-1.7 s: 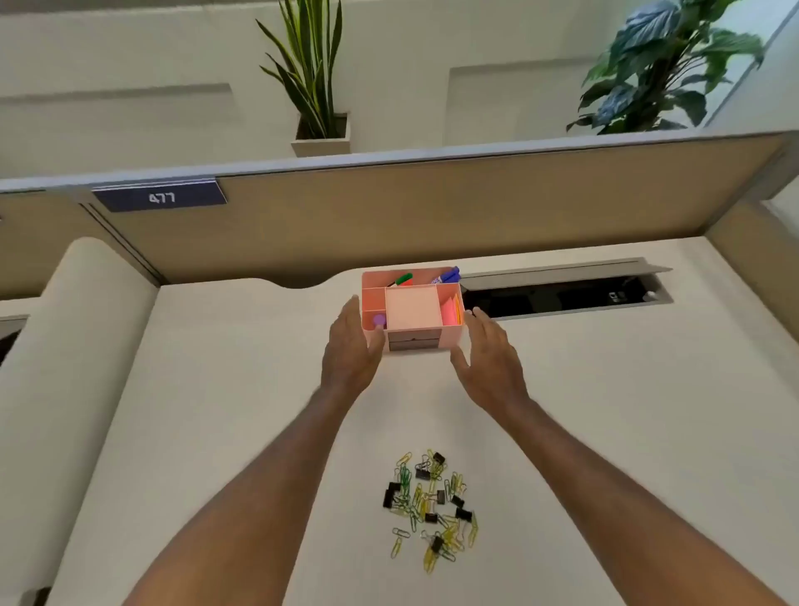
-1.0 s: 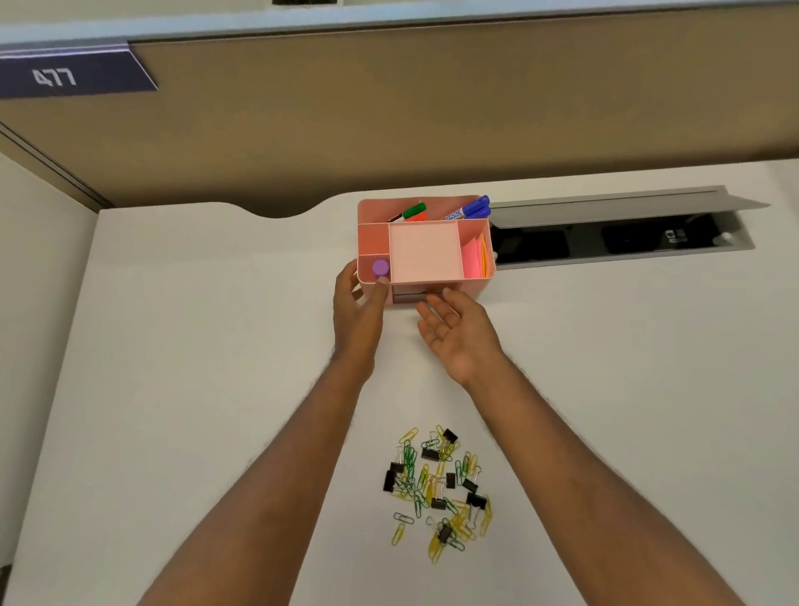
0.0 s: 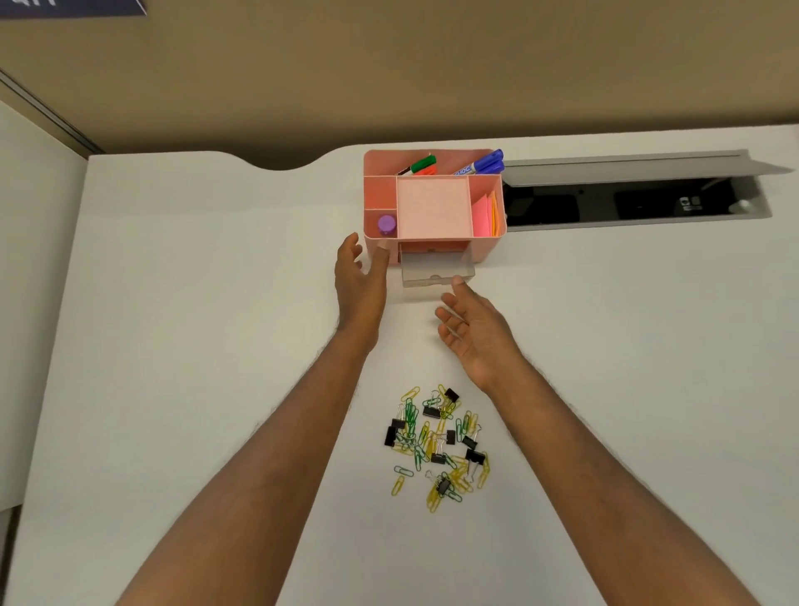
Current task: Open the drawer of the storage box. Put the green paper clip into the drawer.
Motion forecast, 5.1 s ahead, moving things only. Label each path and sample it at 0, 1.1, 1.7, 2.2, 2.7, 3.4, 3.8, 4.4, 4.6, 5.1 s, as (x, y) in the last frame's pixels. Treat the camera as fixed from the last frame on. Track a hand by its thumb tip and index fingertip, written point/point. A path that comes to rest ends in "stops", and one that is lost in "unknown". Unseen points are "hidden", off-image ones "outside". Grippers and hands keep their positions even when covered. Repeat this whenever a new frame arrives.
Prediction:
green paper clip: hidden (419, 414) (423, 372) (425, 271) (432, 267) stops
yellow paper clip: hidden (474, 427) (471, 388) (450, 336) (427, 282) stops
yellow paper clips: hidden hidden hidden hidden hidden hidden hidden (458, 449) (460, 445) (462, 417)
left hand: (383, 246)/(359, 240) (417, 426)/(413, 419) (423, 384)/(424, 384) (417, 278)/(423, 272) (418, 264)/(428, 251) (419, 447)/(413, 416) (433, 451)/(420, 425) (415, 442)/(424, 427) (413, 431)/(425, 427) (417, 424)/(424, 413)
right hand: (455, 288)/(452, 294) (478, 430)/(474, 420) (474, 380)/(468, 372) (451, 260)/(438, 256) (455, 270)/(445, 248) (472, 440)/(478, 416) (464, 482)/(465, 439) (463, 467)/(458, 455) (468, 461)/(457, 449) (466, 439)/(460, 427)

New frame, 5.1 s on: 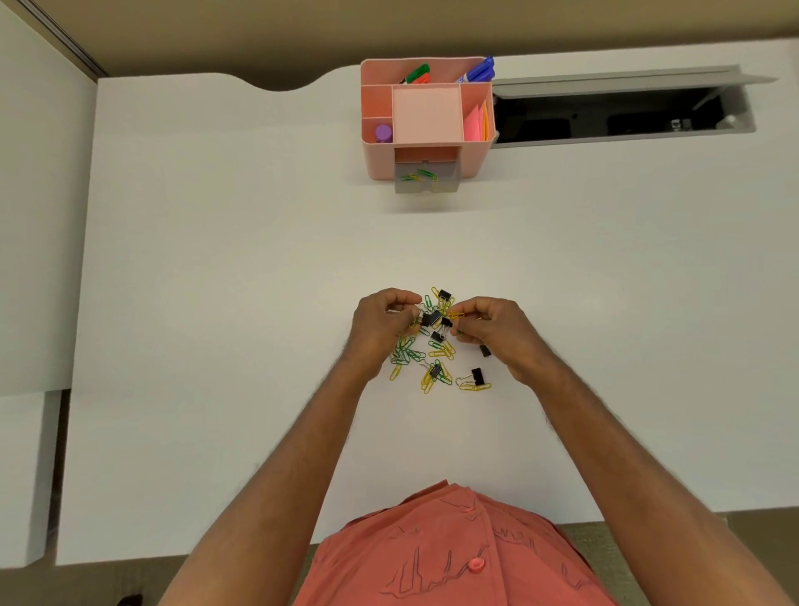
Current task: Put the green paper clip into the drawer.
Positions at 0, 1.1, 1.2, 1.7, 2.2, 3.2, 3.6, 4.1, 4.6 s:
yellow paper clips: (453, 314) (434, 163) (427, 174) (427, 174) (427, 174) (427, 174) (427, 174) hidden hidden
small pinch of paper clips: (416, 312) (413, 169) (411, 156) (426, 164) hidden hidden hidden hidden hidden
yellow paper clip: hidden hidden hidden hidden hidden (416, 328) (414, 295) (428, 159) hidden
green and yellow paper clips: hidden hidden hidden hidden hidden (454, 311) (461, 311) (456, 201) (435, 162)
black binder clip: (444, 295) (444, 295) (444, 295) (444, 295) (466, 304) hidden hidden (478, 336) (478, 336)
left hand: (412, 314)/(418, 305) (407, 172)/(414, 158) (408, 157)/(414, 144) (418, 174)/(423, 165) (416, 341)/(414, 315) (412, 330)/(414, 330) (413, 296)/(416, 296) (421, 160)/(421, 153) (401, 232)/(404, 221)
right hand: (456, 325)/(450, 315) (447, 155)/(435, 152) (441, 154)/(432, 151) (475, 214)/(464, 207) (474, 312)/(460, 307) (462, 313)/(460, 307) (469, 315)/(464, 312) (461, 199)/(459, 195) (449, 161)/(440, 156)

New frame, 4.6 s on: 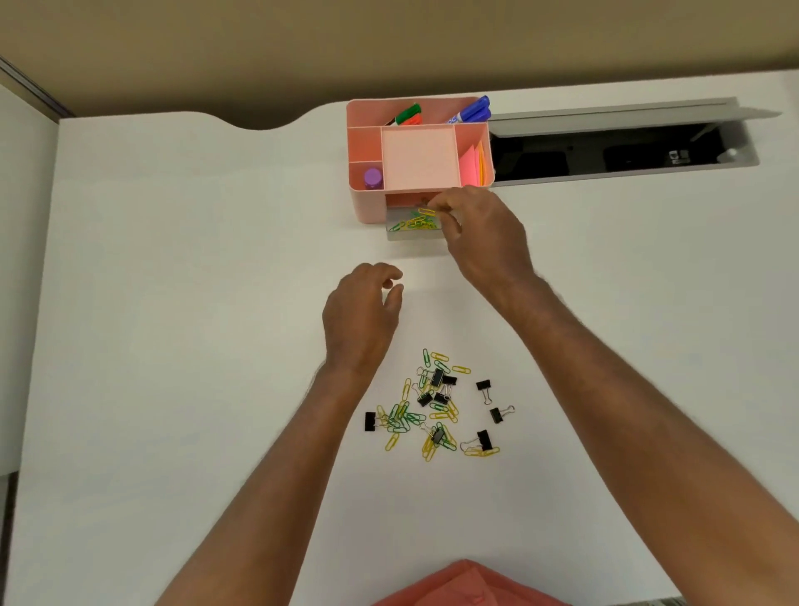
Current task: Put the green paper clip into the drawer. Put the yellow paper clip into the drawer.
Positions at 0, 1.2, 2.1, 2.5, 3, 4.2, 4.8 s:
green paper clip: hidden hidden (417, 412) (409, 360) (408, 214) hidden hidden
yellow paper clips: (449, 411) (456, 409) (464, 411) (462, 334) (430, 214) hidden hidden
green paper clip: hidden hidden (402, 340) (402, 340) (402, 340) (404, 355) (406, 373)
black binder clip: (449, 381) (449, 381) (449, 381) (449, 381) (449, 381) (456, 365) (481, 367)
left hand: (394, 287)/(397, 275) (410, 411)/(405, 398) (411, 412)/(414, 414) (398, 360)/(402, 352) (393, 218)/(406, 209) (415, 379)/(404, 339) (400, 380)/(403, 360)
right hand: (444, 212)/(434, 205) (461, 408)/(462, 401) (466, 407)/(464, 403) (466, 330)/(467, 323) (437, 210)/(435, 206) (454, 369)/(446, 348) (479, 370)/(477, 353)

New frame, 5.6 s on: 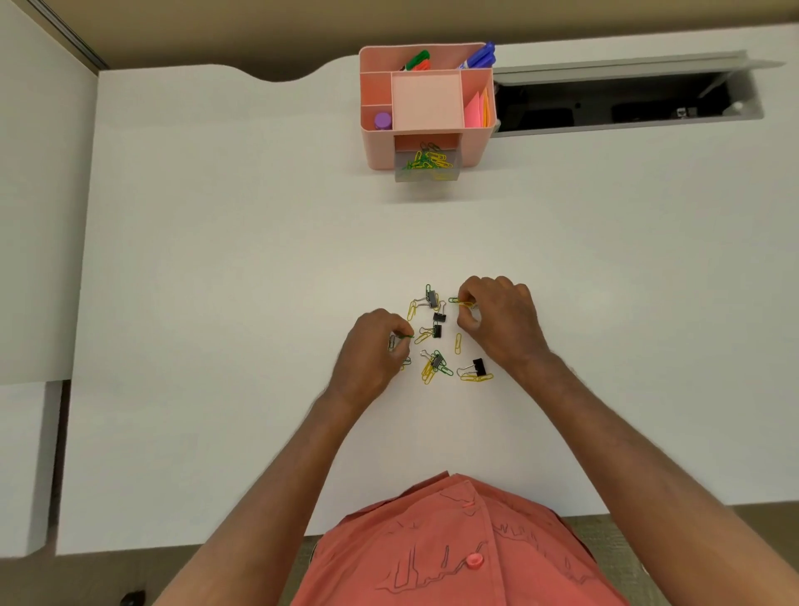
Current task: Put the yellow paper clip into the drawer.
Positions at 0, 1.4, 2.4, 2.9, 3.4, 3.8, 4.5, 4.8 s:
yellow paper clip: hidden hidden (434, 371) (417, 363) (399, 164) (422, 142) hidden hidden
yellow paper clip: (458, 342) (460, 368) (459, 356) (461, 323) (434, 156) (438, 144) hidden hidden
left hand: (404, 340)/(410, 335) (423, 388)/(430, 383) (417, 376)/(424, 378) (412, 363)/(420, 362) (394, 172)/(399, 166) (414, 145)/(419, 137) (403, 318)/(403, 309) (408, 351)/(384, 334)
right hand: (468, 308)/(468, 304) (459, 380)/(459, 351) (468, 355)/(462, 354) (464, 328)/(461, 315) (446, 155)/(433, 147) (453, 144)/(446, 135) (457, 344)/(463, 343) (423, 368)/(462, 364)

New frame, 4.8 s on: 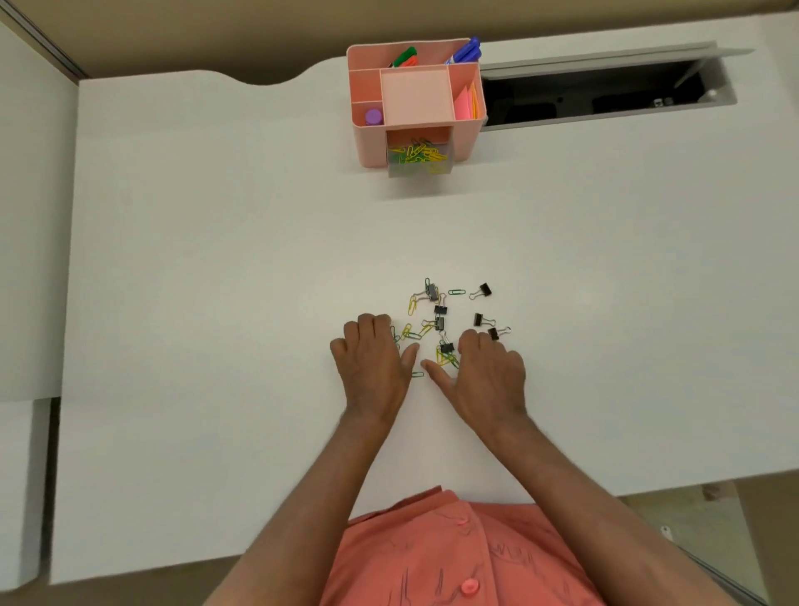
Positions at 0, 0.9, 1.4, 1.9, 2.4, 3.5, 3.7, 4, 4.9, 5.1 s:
green and yellow paper clips: (447, 357) (464, 362) (470, 363) (454, 358) (462, 353) (434, 149) hidden hidden hidden hidden
green paper clip: (417, 374) (423, 378) (427, 380) (426, 375) (426, 370) (421, 138) hidden hidden hidden hidden
left hand: (412, 346)/(386, 330) (412, 365)/(417, 361) (403, 386)/(414, 383) (409, 376)/(421, 369) (418, 371)/(428, 366) (408, 141)/(417, 129) (409, 185)/(416, 174) (406, 325)/(408, 313) (400, 348)/(405, 353) (412, 353)/(417, 355)
right hand: (428, 361)/(467, 355) (469, 337)/(465, 334) (477, 375)/(476, 359) (466, 363)/(462, 354) (471, 359)/(458, 351) (480, 164)/(465, 156) (481, 226)/(472, 216) (459, 344)/(455, 325) (459, 358)/(455, 344) (443, 374)/(449, 345)

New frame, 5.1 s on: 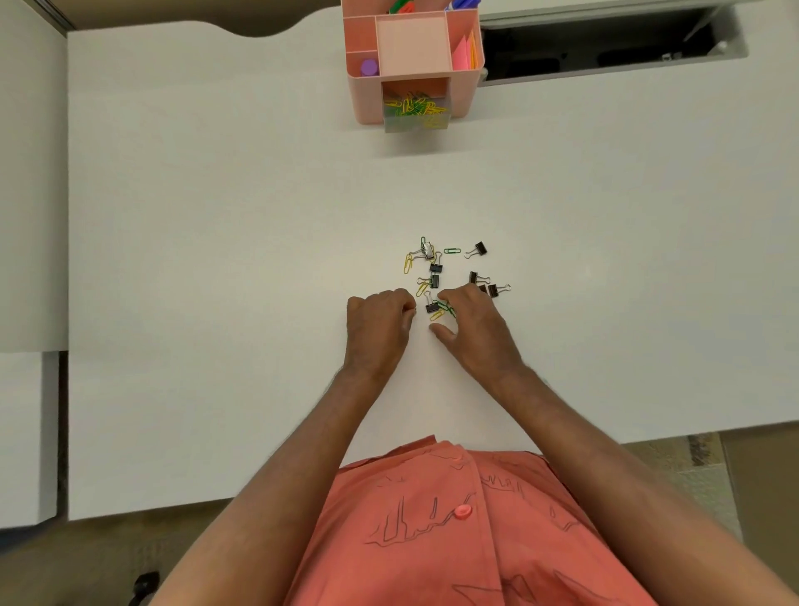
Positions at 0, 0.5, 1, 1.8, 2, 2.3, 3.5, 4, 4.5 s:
green and yellow paper clips: hidden (412, 304) (419, 297) (413, 299) (412, 298) (405, 257) (417, 91) hidden hidden
green and yellow paper clips: (444, 310) (441, 314) (442, 314) (443, 314) (447, 315) (450, 241) hidden hidden hidden
left hand: (407, 308)/(412, 310) (407, 319)/(405, 295) (417, 304)/(410, 295) (410, 305)/(411, 301) (406, 301)/(411, 296) (398, 265)/(403, 260) (410, 112)/(413, 105) (410, 259)/(404, 255) (394, 270)/(404, 264)
right hand: (438, 328)/(443, 301) (441, 318)/(440, 310) (449, 315)/(440, 305) (454, 320)/(446, 310) (460, 317)/(451, 313) (458, 248)/(453, 245) (468, 155)/(460, 147) (456, 247)/(455, 242) (456, 237)/(449, 239)

